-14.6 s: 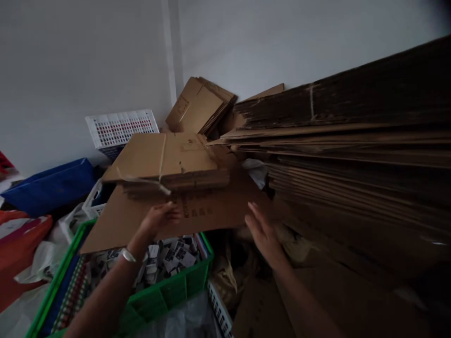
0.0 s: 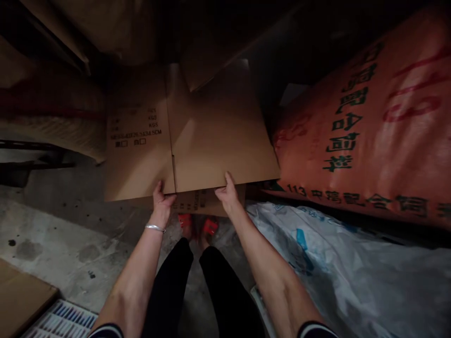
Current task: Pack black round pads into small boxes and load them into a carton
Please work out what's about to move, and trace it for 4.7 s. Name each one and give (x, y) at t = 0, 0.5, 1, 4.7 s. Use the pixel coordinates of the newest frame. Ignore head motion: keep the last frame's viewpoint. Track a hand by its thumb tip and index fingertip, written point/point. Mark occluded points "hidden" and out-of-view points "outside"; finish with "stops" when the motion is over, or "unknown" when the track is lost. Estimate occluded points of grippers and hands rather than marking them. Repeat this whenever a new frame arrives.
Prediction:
large flattened cardboard carton: (187, 131) (172, 108) (191, 124) hidden
stack of flattened brown cartons: (197, 202) (197, 202) (195, 184) hidden
left hand: (163, 180)/(165, 179) (133, 118)/(133, 119) (156, 144)/(155, 145) unknown
right hand: (226, 173)/(222, 172) (216, 153)/(212, 146) (200, 189)/(198, 186) outside

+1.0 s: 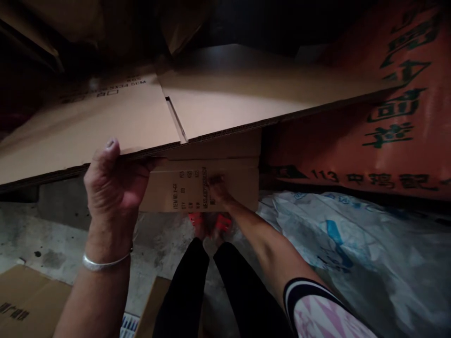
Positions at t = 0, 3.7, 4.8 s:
right hand: (207, 184)/(204, 180) outside unknown

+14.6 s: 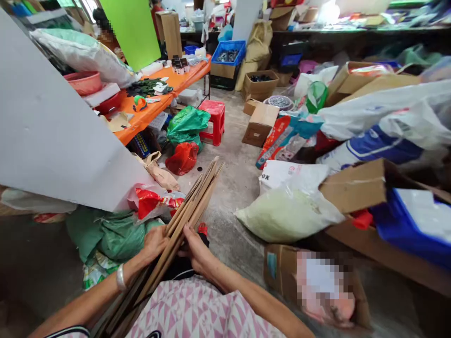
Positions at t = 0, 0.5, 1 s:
stack of flattened brown cartons: (173, 239) (172, 174) (169, 173)
right hand: (184, 222)/(179, 227) (164, 170)/(167, 176) (186, 173)/(186, 172)

